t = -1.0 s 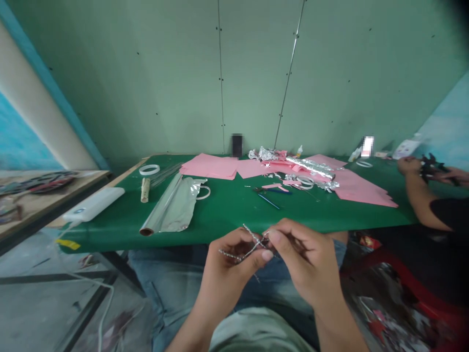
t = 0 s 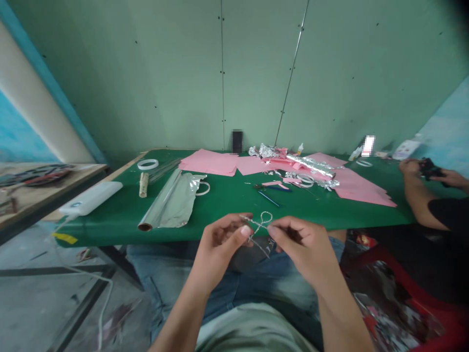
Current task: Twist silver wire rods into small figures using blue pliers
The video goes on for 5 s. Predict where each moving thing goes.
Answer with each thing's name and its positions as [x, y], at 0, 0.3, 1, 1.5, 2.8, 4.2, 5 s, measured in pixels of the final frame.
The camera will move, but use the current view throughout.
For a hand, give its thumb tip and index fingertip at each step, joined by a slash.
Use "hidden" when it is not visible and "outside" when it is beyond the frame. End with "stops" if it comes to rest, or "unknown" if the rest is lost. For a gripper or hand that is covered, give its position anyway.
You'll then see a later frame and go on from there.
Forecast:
twisted silver wire figure: [259, 228] [250, 233] [248, 233] [249, 234] [244, 246] [252, 228] [234, 188]
left hand: [251, 224]/[253, 225] [250, 221]/[248, 232] [244, 216]/[239, 227] [251, 221]/[241, 235] [246, 228]/[231, 245] [266, 216]/[245, 226] [232, 181]/[233, 187]
right hand: [269, 228]/[267, 237] [260, 232]/[257, 225] [262, 223]/[258, 214] [263, 231]/[252, 234] [258, 252]/[252, 250] [253, 233]/[247, 250] [212, 168]/[210, 169]

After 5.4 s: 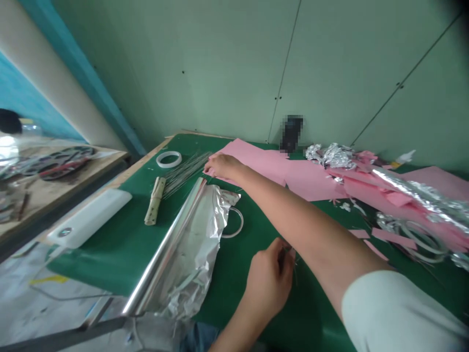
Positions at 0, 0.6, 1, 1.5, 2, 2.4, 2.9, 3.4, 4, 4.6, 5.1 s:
twisted silver wire figure: [295, 262] [292, 263] [292, 260] [292, 257] [292, 256] [284, 248] [278, 251] hidden hidden hidden hidden
thin silver wire rod: hidden hidden hidden hidden [190, 175] [168, 137] [345, 197] hidden hidden hidden hidden
blue-handled pliers: [355, 271] [355, 271] [355, 271] [355, 271] [355, 271] [355, 271] [355, 271] [355, 271] [355, 271] [355, 271] [348, 260]
left hand: [290, 253]/[297, 257] [289, 257]/[297, 261] [286, 262]/[296, 262] [286, 262]/[296, 261] [287, 262]/[293, 265] [279, 248]/[282, 257] [288, 267]/[281, 252] unknown
right hand: [208, 176]/[206, 169] [209, 181]/[206, 174] [200, 181]/[196, 175] [201, 179]/[198, 173] [200, 182]/[203, 180] [173, 140]/[171, 142] [363, 225]/[338, 205] unknown

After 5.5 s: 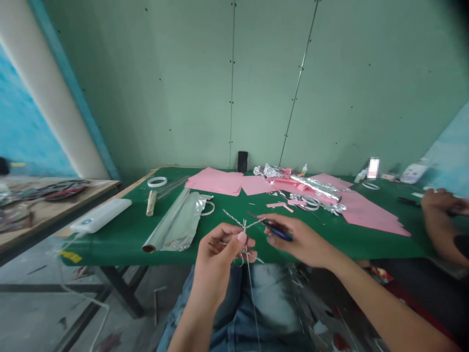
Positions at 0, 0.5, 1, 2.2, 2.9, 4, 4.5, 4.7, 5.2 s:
twisted silver wire figure: [244, 236] [250, 249] [248, 250] [239, 215] stops
thin silver wire rod: [251, 284] [251, 301] [248, 301] [270, 234] [263, 250] [268, 260] [269, 264] stops
blue-handled pliers: [274, 230] [292, 248] [296, 249] [300, 258] [296, 276] hidden [306, 289] [310, 286] [312, 287]
left hand: [247, 232]/[243, 235] [251, 245]/[248, 250] [250, 246]/[247, 252] [269, 228]/[271, 240] [266, 248]/[265, 261] [262, 256]/[273, 259] [264, 261]/[275, 265] [264, 264]/[273, 265] [267, 266]/[271, 266]
right hand: [265, 233]/[256, 214] [279, 255]/[262, 228] [281, 256]/[265, 232] [294, 258]/[285, 236] [305, 274]/[287, 243] unknown

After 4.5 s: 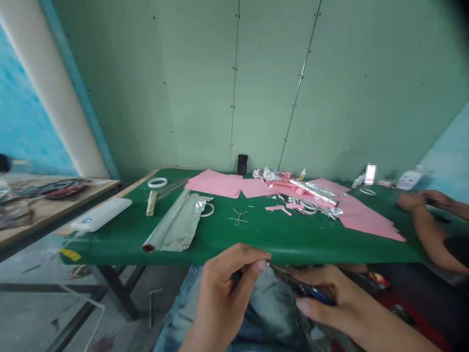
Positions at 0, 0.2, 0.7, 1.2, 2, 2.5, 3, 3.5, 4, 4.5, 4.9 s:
thin silver wire rod: [267, 263] [267, 262] [268, 264] [253, 237] [270, 253] [270, 253] [270, 253] [270, 261] [269, 266] [274, 270] [273, 272]
blue-handled pliers: [302, 287] [306, 285] [308, 286] [284, 220] [293, 221] stops
left hand: [262, 260]/[272, 264] [262, 263]/[271, 264] [265, 265]/[269, 266] [255, 240]/[252, 238] [243, 215]/[238, 212] [242, 219]/[238, 214] [246, 216]/[243, 216] [267, 239]/[267, 248] [259, 247]/[257, 255] [274, 267]/[269, 275] [274, 271]/[271, 277]
right hand: [298, 302]/[283, 284] [299, 291]/[283, 260] [320, 280]/[287, 247] [280, 220]/[284, 212] [271, 262]/[264, 272] [271, 264]/[262, 270] [274, 267]/[264, 271] [275, 280]/[262, 282] [278, 285]/[265, 290] [275, 277]/[267, 289] [278, 280]/[264, 281]

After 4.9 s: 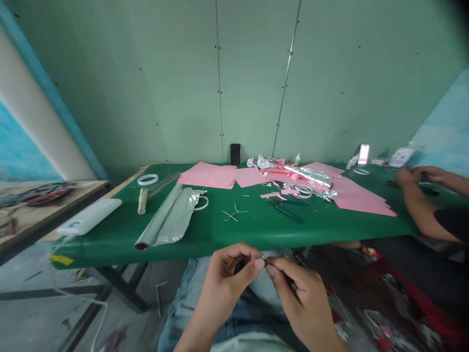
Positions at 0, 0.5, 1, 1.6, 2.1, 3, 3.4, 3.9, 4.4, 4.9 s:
twisted silver wire figure: [234, 214] [234, 214] [234, 214] [234, 214] [236, 213] [277, 241] [278, 269] [279, 286] [279, 293] [278, 291]
thin silver wire rod: [265, 260] [264, 264] [266, 263] [266, 262] [262, 249] [286, 240] [295, 255] [281, 265] [280, 266] [276, 264]
left hand: [265, 259]/[263, 265] [259, 260]/[259, 268] [264, 264]/[264, 265] [251, 238]/[254, 235] [235, 215]/[234, 216] [271, 245]/[263, 229] [281, 262]/[271, 269] [282, 274]/[268, 281] [281, 278]/[269, 287] [280, 279]/[268, 288]
right hand: [270, 267]/[257, 269] [275, 268]/[258, 265] [272, 266]/[262, 277] [272, 264]/[266, 280] [268, 256]/[256, 257] [296, 236]/[289, 248] [312, 248]/[291, 253] [288, 276]/[272, 291] [286, 281]/[284, 310] [283, 274]/[268, 282]

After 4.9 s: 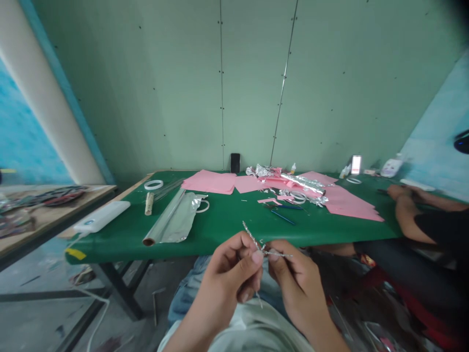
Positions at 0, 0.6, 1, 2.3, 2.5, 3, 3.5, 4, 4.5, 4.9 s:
twisted silver wire figure: [261, 255] [257, 250] [257, 247] [254, 249] [254, 248] [252, 246] [252, 240] [252, 243] [251, 242] [243, 233]
thin silver wire rod: [264, 245] [259, 243] [261, 238] [255, 256] [254, 255] [253, 255] [259, 253] [258, 255] [256, 250] [252, 267]
left hand: [263, 248]/[256, 259] [254, 244]/[251, 244] [255, 241]/[256, 239] [252, 238]/[246, 239] [252, 239]/[247, 241] [249, 237]/[249, 239] [252, 233]/[250, 235] [255, 233]/[254, 235] [253, 233]/[250, 239] [244, 228]/[240, 234]
right hand: [268, 252]/[257, 260] [264, 260]/[247, 254] [267, 251]/[252, 250] [257, 260]/[253, 268] [255, 262]/[253, 267] [257, 266]/[255, 276] [265, 264]/[265, 275] [261, 264]/[257, 274] [273, 261]/[265, 260] [274, 208]/[278, 200]

